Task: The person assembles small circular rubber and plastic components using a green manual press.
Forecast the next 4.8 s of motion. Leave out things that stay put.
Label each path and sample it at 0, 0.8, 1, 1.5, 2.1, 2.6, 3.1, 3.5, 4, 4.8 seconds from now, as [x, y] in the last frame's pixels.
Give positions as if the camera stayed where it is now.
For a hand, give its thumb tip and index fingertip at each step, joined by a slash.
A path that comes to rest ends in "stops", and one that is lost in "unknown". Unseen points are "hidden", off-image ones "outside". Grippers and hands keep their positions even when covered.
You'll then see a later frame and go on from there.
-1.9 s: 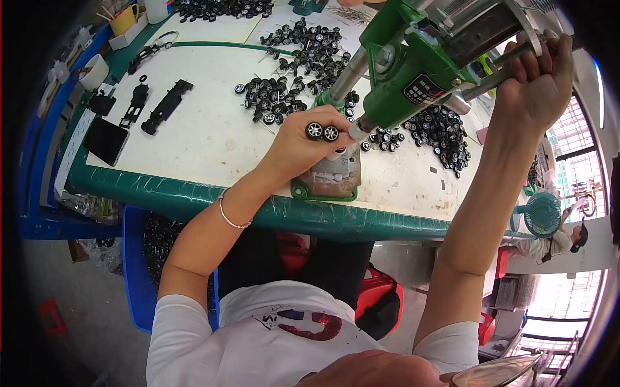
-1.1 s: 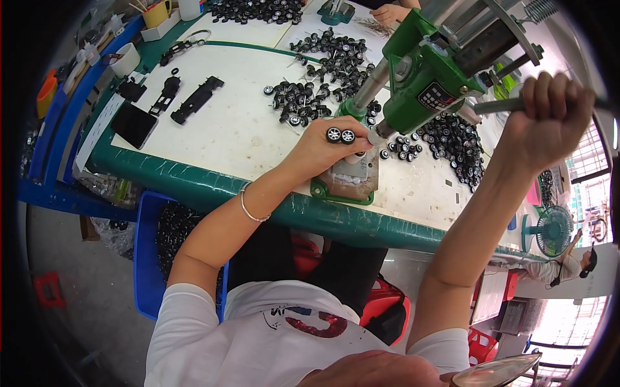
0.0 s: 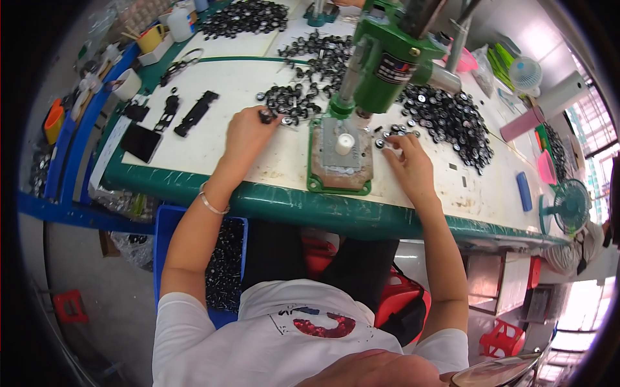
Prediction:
metal press lever with red knob: [459, 34] [459, 34] [459, 34] [459, 34] [459, 34] [472, 36] [464, 41] [478, 64] [474, 28] [461, 39]
bunch of black toy wheels on axles: [266, 116] [263, 121] [280, 118] [294, 118] [332, 120] [334, 124] [329, 126] [329, 129] [328, 116] [280, 119]
small black toy wheel: [381, 143] [387, 136] [375, 140] [346, 141] [347, 143] [347, 143] [347, 143] [347, 143] hidden hidden
black wheel with metal axle: hidden [286, 113] [307, 110] [332, 121] [362, 127] hidden hidden hidden hidden hidden
left hand: [281, 116]/[266, 119] [292, 124]/[291, 106] [309, 120]/[312, 111] [327, 127]/[329, 117] [361, 132]/[359, 127] [361, 136]/[360, 129] [355, 136]/[354, 130] [355, 141]/[353, 131] [351, 125]/[352, 120] [273, 125]/[284, 114]
right hand: [388, 153]/[391, 143] [393, 147]/[388, 138] [382, 143]/[377, 133] [349, 151]/[356, 127] [450, 112]/[448, 94] outside unknown

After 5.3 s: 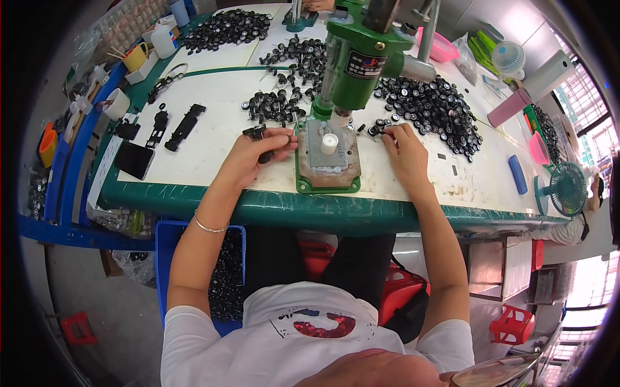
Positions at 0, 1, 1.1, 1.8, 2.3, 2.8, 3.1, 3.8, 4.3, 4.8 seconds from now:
metal press lever with red knob: [429, 27] [429, 27] [429, 27] [434, 12] [437, 36] [433, 42] [441, 52] [438, 13] [429, 23] [429, 23]
bunch of black toy wheels on axles: [258, 136] [305, 125] [305, 121] [303, 124] [306, 126] [304, 127] [304, 128] [279, 107] [268, 117] [251, 122]
small black toy wheel: [382, 130] [330, 143] [330, 143] [330, 143] [330, 143] [330, 143] [330, 143] hidden hidden hidden
black wheel with metal axle: [288, 139] [338, 127] [338, 127] hidden hidden hidden hidden hidden hidden hidden
left hand: [283, 140]/[288, 133] [334, 136]/[329, 130] [338, 132]/[336, 126] [338, 134]/[337, 128] [338, 136]/[338, 130] [336, 136]/[336, 130] [335, 138]/[333, 132] [308, 111]/[304, 105] [272, 121]/[265, 112] [266, 110]/[273, 109]
right hand: [386, 139]/[388, 133] [380, 117]/[370, 111] [413, 98]/[400, 93] outside outside/[491, 0] outside/[498, 25] [536, 43]/[506, 59] outside/[438, 0] [388, 136]/[388, 128] [397, 140]/[399, 137]

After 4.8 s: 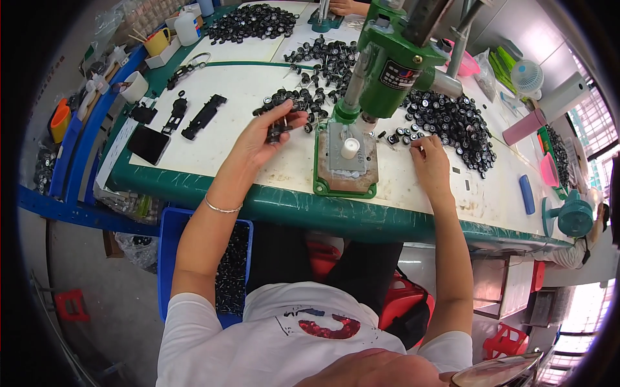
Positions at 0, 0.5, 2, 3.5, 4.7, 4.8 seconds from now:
metal press lever with red knob: [459, 41] [459, 41] [482, 55] [490, 72] [462, 48] [462, 48]
bunch of black toy wheels on axles: [274, 118] [292, 126] [336, 128] [329, 129] [249, 156] [220, 189]
small black toy wheel: [415, 141] [363, 144] [352, 145] [352, 145] hidden hidden
black wheel with metal axle: [289, 104] [318, 121] [357, 127] hidden hidden hidden
left hand: [291, 107]/[296, 107] [321, 130]/[318, 129] [363, 140]/[359, 135] [357, 143]/[354, 134] [260, 162]/[261, 166] [232, 204]/[233, 201]
right hand: [414, 150]/[417, 147] [371, 139]/[366, 136] [501, 41]/[487, 31] [569, 57]/[545, 77] [446, 90]/[441, 100] [425, 125]/[426, 126]

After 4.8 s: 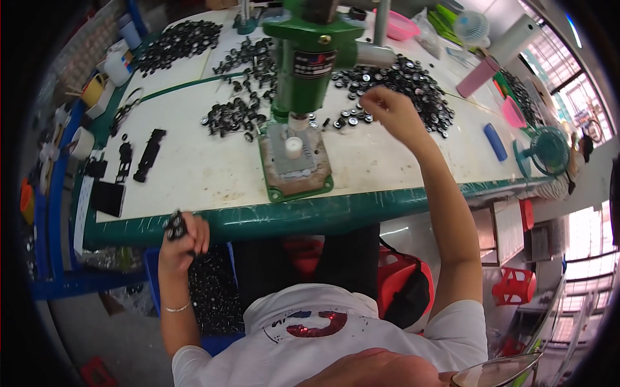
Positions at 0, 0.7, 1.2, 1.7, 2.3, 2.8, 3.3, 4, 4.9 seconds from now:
metal press lever with red knob: [382, 19] [382, 19] [382, 19] [382, 19] [382, 19] outside [369, 10] [402, 25] [376, 11]
small bunch of black toy wheels on axles: hidden hidden [225, 140] [240, 132] [296, 131] [293, 133] [293, 136] [291, 140] [250, 183]
small black toy wheel: hidden [345, 116] [340, 115] [290, 144] [291, 148] [291, 148] [291, 148] [291, 148] hidden
left hand: [192, 241]/[194, 237] [214, 219]/[215, 208] [241, 141]/[238, 140] [241, 141]/[243, 131] [298, 137]/[298, 131] [297, 137]/[298, 131] [297, 139]/[296, 133] [296, 142]/[292, 122] [268, 154]/[265, 150]
right hand: [364, 102]/[367, 102] [354, 124]/[351, 117] [348, 120]/[344, 115] [290, 137]/[292, 135] [397, 46]/[381, 44] outside unknown

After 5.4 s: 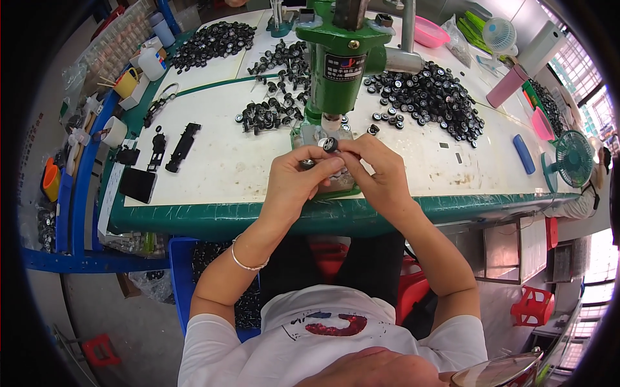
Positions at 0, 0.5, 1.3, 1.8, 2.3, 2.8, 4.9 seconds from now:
small bunch of black toy wheels on axles: [306, 164] [276, 146] [292, 138] [308, 137] [311, 135] [309, 136] [308, 138]
small black toy wheel: [374, 129] [374, 129] [331, 142] stops
black wheel with metal axle: [329, 145] [294, 124] [317, 121] [333, 130] [336, 132] hidden hidden
left hand: [338, 162]/[335, 158] [305, 136]/[306, 135] [315, 134]/[316, 129] [333, 137]/[334, 133] [336, 134]/[338, 129] [334, 138]/[334, 132] [332, 139]/[331, 133]
right hand: [347, 156]/[344, 144] [379, 132]/[372, 120] [331, 153]/[331, 139] [396, 100]/[391, 86] outside outside unknown

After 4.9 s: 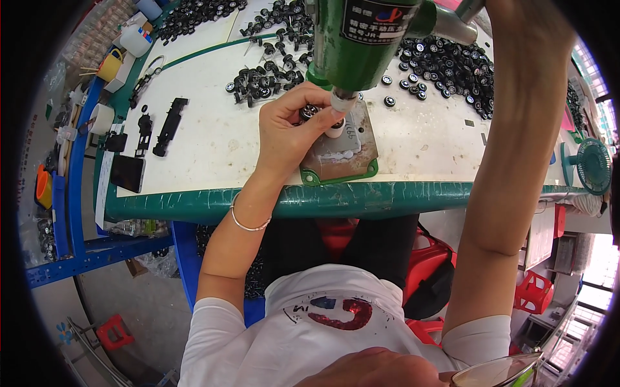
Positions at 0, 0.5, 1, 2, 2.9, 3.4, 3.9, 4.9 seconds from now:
metal press lever with red knob: hidden [515, 1] outside outside outside outside outside hidden
small bunch of black toy wheels on axles: [309, 113] [308, 113] [313, 104] [240, 108] [306, 102] [306, 104] [306, 104] [310, 108]
small black toy wheel: [389, 101] [389, 101] [389, 101] [370, 111] [337, 125] stops
black wheel with metal axle: hidden hidden hidden [260, 97] [344, 103] [344, 104] [344, 103] hidden
left hand: [340, 114]/[338, 106] [340, 115]/[334, 87] [310, 92]/[309, 75] [261, 105]/[256, 98] [344, 113]/[338, 66] [347, 110]/[339, 70] [342, 110]/[334, 77] [342, 113]/[340, 98]

